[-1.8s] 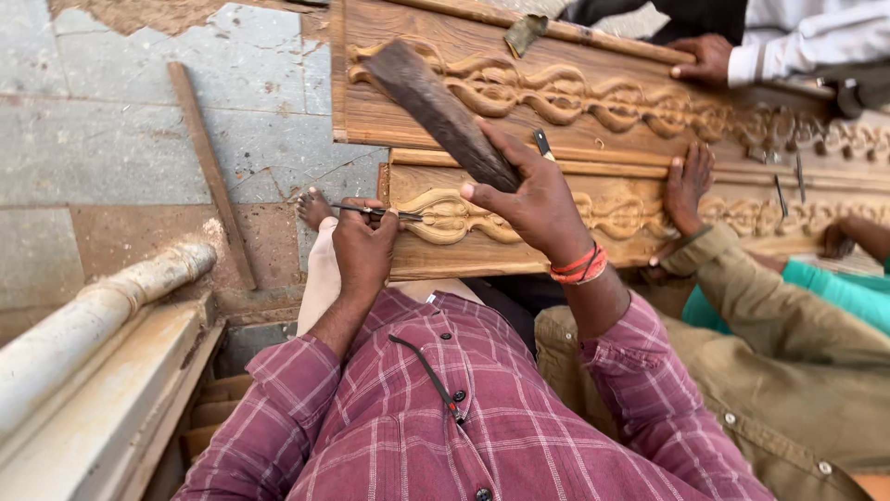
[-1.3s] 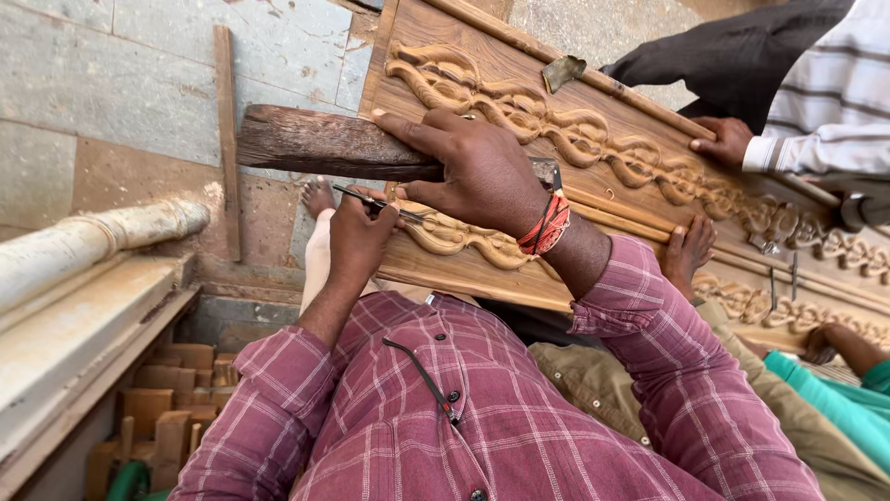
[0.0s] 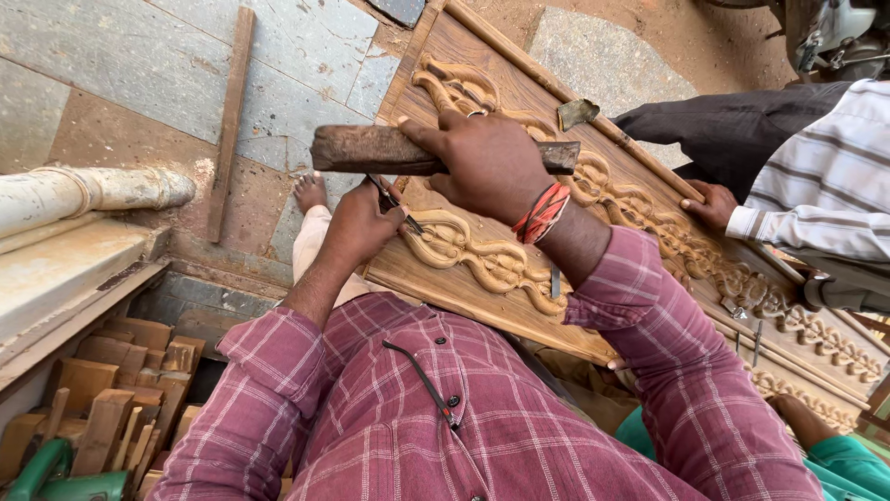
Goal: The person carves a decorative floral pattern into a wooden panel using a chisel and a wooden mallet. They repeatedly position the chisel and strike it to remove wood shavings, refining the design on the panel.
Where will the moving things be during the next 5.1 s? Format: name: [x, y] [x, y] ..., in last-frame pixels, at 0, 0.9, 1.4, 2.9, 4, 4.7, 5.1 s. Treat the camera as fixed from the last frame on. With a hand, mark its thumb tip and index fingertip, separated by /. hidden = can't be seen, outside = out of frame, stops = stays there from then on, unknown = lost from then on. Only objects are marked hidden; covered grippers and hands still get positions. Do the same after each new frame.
dark wooden mallet stick: [438, 152] [456, 140] [451, 123] [464, 147] [453, 153] [440, 175] [445, 194]
thin metal carving chisel: [395, 203] [402, 197] [402, 192] [401, 202] [400, 211] [398, 225] [399, 241]
left hand: [402, 208]/[393, 198] [408, 205]/[403, 195] [410, 205]/[404, 194] [407, 210]/[401, 202] [404, 215]/[399, 207] [404, 226]/[394, 223] [408, 238]/[395, 236]
right hand: [431, 181]/[407, 124] [450, 166]/[429, 112] [450, 153]/[434, 97] [456, 171]/[433, 114] [453, 168]/[414, 132] [431, 190]/[396, 159] [437, 209]/[397, 191]

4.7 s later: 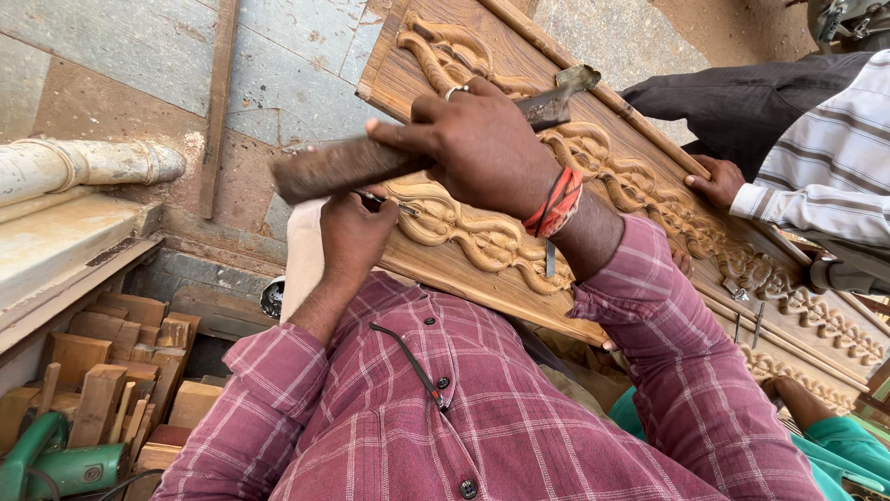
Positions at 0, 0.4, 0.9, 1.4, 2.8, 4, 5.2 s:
dark wooden mallet stick: [420, 145] [426, 166] [439, 146] [602, 198] [459, 326] [436, 322] [450, 307]
thin metal carving chisel: [384, 200] [385, 217] [327, 195] [426, 180] [452, 234] [433, 236] [437, 223]
left hand: [389, 201]/[379, 198] [395, 213]/[381, 212] [348, 185]/[334, 185] [434, 199]/[438, 177] [440, 224]/[452, 240] [428, 228]/[436, 241] [426, 218]/[434, 221]
right hand: [411, 161]/[372, 127] [417, 181]/[374, 161] [464, 197]/[468, 120] [573, 235]/[608, 196] [432, 320]/[470, 323] [402, 305]/[457, 335] [418, 304]/[476, 318]

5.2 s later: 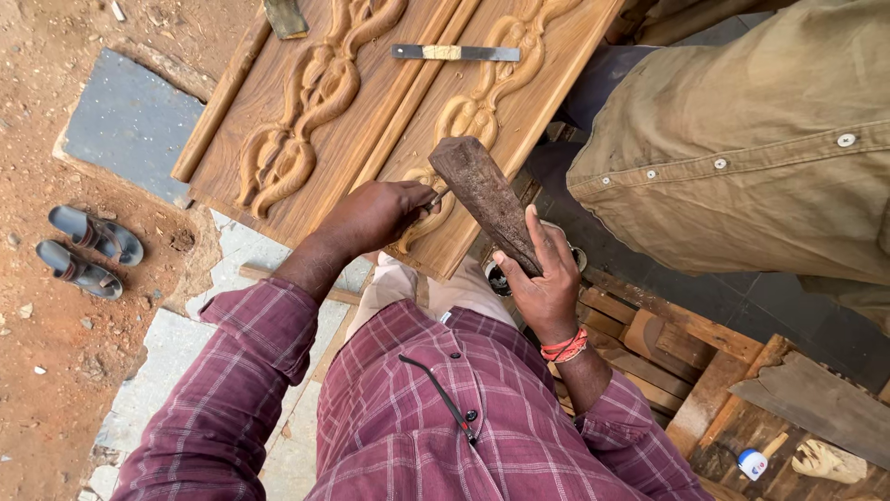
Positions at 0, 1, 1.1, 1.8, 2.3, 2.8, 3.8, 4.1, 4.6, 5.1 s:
dark wooden mallet stick: [508, 227] [535, 228] [533, 226] [522, 182] [511, 181] [521, 172] [502, 191] [511, 187] [529, 205] [536, 211]
thin metal carving chisel: [431, 203] [438, 175] [439, 175] [445, 171] [444, 178] [441, 173] [435, 179] [427, 183] [425, 157] [386, 150]
left hand: [424, 215]/[429, 204] [428, 194]/[431, 185] [429, 195]/[434, 181] [435, 191]/[437, 179] [436, 194]/[437, 183] [430, 191]/[431, 183] [429, 198]/[423, 191] [421, 194]/[430, 182] [412, 181]/[423, 163] [392, 163]/[392, 152]
right hand: [498, 254]/[525, 205] [516, 262]/[557, 217] [517, 259]/[556, 213] [513, 217]/[546, 163] [507, 218]/[544, 160] [511, 216]/[543, 157] [503, 226]/[534, 170] [507, 227]/[534, 176] [516, 235]/[534, 196] [524, 238]/[542, 200]

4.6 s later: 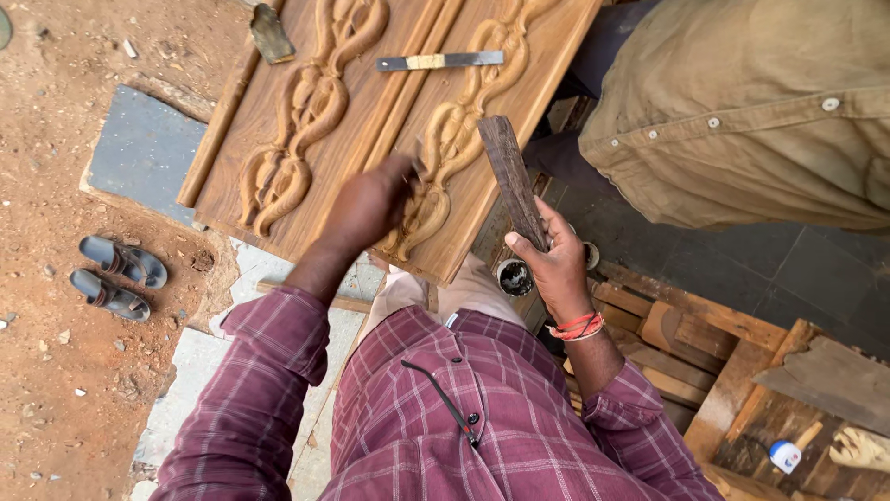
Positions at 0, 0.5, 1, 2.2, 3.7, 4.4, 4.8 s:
dark wooden mallet stick: [521, 206] [530, 212] [523, 217] [358, 211] [385, 247] [392, 220] [398, 206]
thin metal carving chisel: [416, 167] [376, 163] [356, 222] [387, 258] [397, 240] [394, 223] [391, 224]
left hand: [405, 191]/[414, 173] [383, 175]/[382, 165] [373, 217]/[368, 217] [388, 244]/[381, 251] [396, 229]/[394, 232] [394, 220]/[385, 220] [393, 218]/[380, 211]
right hand: [510, 236]/[527, 197] [519, 239]/[536, 200] [516, 241]/[531, 205] [409, 255]/[360, 183] [400, 256]/[342, 265] [424, 234]/[361, 209] [428, 223]/[370, 191]

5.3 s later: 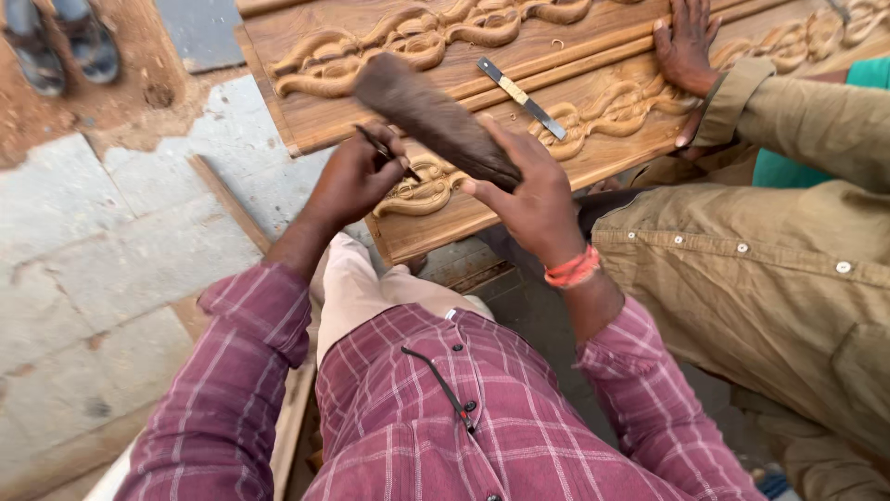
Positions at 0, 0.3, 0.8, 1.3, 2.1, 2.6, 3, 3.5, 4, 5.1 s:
dark wooden mallet stick: [459, 139] [523, 206] [471, 280] [396, 324] [300, 311] [274, 288] [295, 292] [324, 311] [390, 357] [418, 294]
thin metal carving chisel: [388, 153] [378, 160] [446, 156] [391, 232] [378, 220] [372, 218] [379, 218] [379, 239] [429, 90] [417, 134]
left hand: [402, 165]/[394, 162] [392, 169]/[386, 162] [440, 166]/[465, 153] [399, 241]/[381, 253] [348, 248]/[348, 238] [340, 236]/[341, 225] [355, 249]/[350, 242] [377, 253]/[374, 250] [434, 82]/[430, 99] [417, 149]/[429, 147]
right hand: [466, 192]/[488, 124] [507, 232]/[521, 202] [455, 280]/[481, 270] [374, 321]/[397, 324] [274, 295]/[314, 326] [267, 290]/[307, 305] [287, 263]/[308, 279] [295, 280]/[327, 307] [363, 337]/[378, 353] [384, 292]/[431, 282]

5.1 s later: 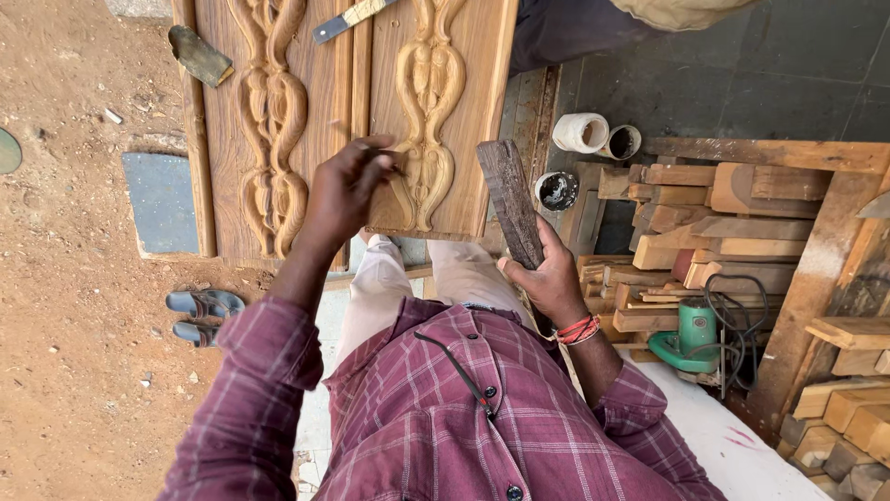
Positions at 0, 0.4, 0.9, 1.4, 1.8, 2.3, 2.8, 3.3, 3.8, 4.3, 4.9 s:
dark wooden mallet stick: [523, 230] [529, 249] [531, 254] [526, 230] [458, 161] [436, 124] [470, 144] [496, 171] [501, 172] [532, 220] [541, 204]
thin metal carving chisel: [370, 150] [403, 119] [383, 114] [383, 148] [390, 167] [401, 152] [416, 163] [417, 165] [419, 167] [436, 127] [460, 159]
left hand: [384, 160]/[388, 141] [415, 141]/[417, 122] [399, 138]/[400, 127] [403, 157]/[385, 141] [407, 163]/[391, 147] [417, 169]/[399, 146] [426, 175]/[413, 152] [436, 185]/[425, 167] [425, 174]/[419, 156] [437, 140]/[446, 124] [445, 168]/[461, 163]
right hand: [501, 261]/[520, 209] [507, 274]/[530, 225] [510, 277]/[534, 230] [505, 259]/[537, 203] [470, 204]/[477, 124] [458, 156]/[420, 86] [475, 179]/[461, 103] [495, 201]/[498, 136] [503, 212]/[538, 148] [507, 255]/[556, 206] [511, 240]/[565, 194]

